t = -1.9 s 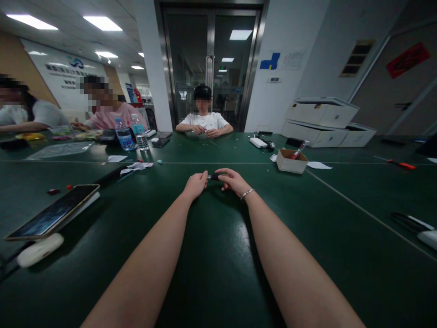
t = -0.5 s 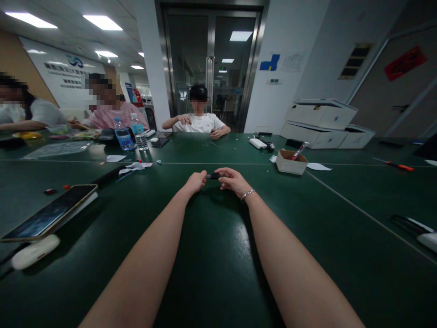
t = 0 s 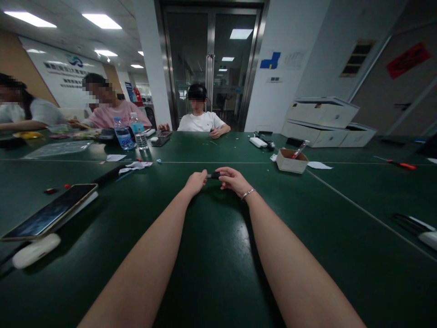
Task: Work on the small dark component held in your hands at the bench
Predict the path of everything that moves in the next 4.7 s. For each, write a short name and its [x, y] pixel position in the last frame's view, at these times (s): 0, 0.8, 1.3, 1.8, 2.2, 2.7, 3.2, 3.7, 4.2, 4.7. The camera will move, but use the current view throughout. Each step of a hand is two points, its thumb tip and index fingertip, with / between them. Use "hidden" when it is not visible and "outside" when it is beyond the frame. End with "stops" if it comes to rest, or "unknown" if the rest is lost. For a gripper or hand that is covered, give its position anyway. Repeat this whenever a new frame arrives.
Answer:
left hand: [206, 170]/[207, 181] [210, 172]/[207, 180] [211, 175]/[208, 181] [208, 172]/[207, 181] [210, 173]/[208, 180] [210, 175]/[210, 172] stops

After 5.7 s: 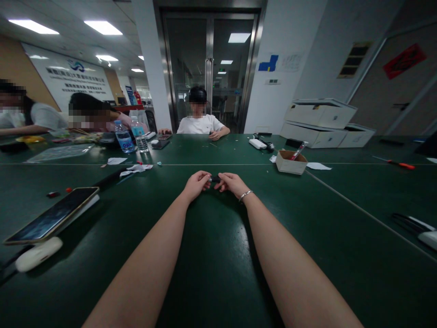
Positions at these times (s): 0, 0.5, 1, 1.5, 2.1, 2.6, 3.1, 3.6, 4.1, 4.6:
right hand: [218, 175]/[217, 180] [217, 178]/[216, 175] [217, 178]/[216, 171] [217, 180]/[218, 168] [217, 180]/[216, 171] [217, 178]/[217, 172] [217, 180]/[217, 170] [217, 176]/[216, 172] stops

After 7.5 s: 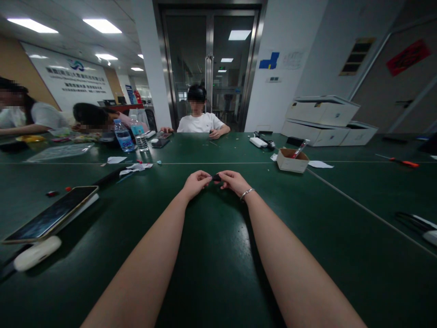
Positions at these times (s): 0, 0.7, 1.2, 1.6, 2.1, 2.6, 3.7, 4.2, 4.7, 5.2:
right hand: [218, 175]/[216, 175] [217, 176]/[216, 176] [217, 176]/[216, 175] [217, 177]/[215, 175] [216, 177]/[215, 175] [216, 177]/[215, 175] [217, 178]/[215, 175] [217, 175]/[218, 177] [219, 175]/[218, 166] [217, 174]/[217, 168]

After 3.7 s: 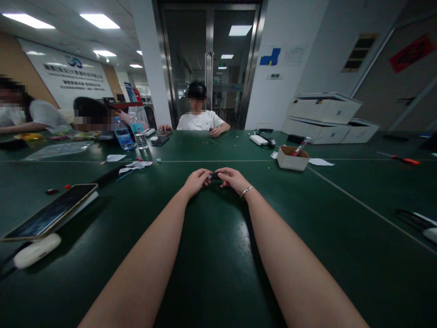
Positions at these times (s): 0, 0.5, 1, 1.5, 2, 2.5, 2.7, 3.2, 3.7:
right hand: [217, 175]/[215, 173] [217, 173]/[218, 175] [219, 172]/[218, 164] [217, 171]/[218, 166] [218, 176]/[220, 162] [219, 172]/[219, 164] [218, 175]/[219, 166] [219, 173]/[220, 165] [218, 173]/[216, 173]

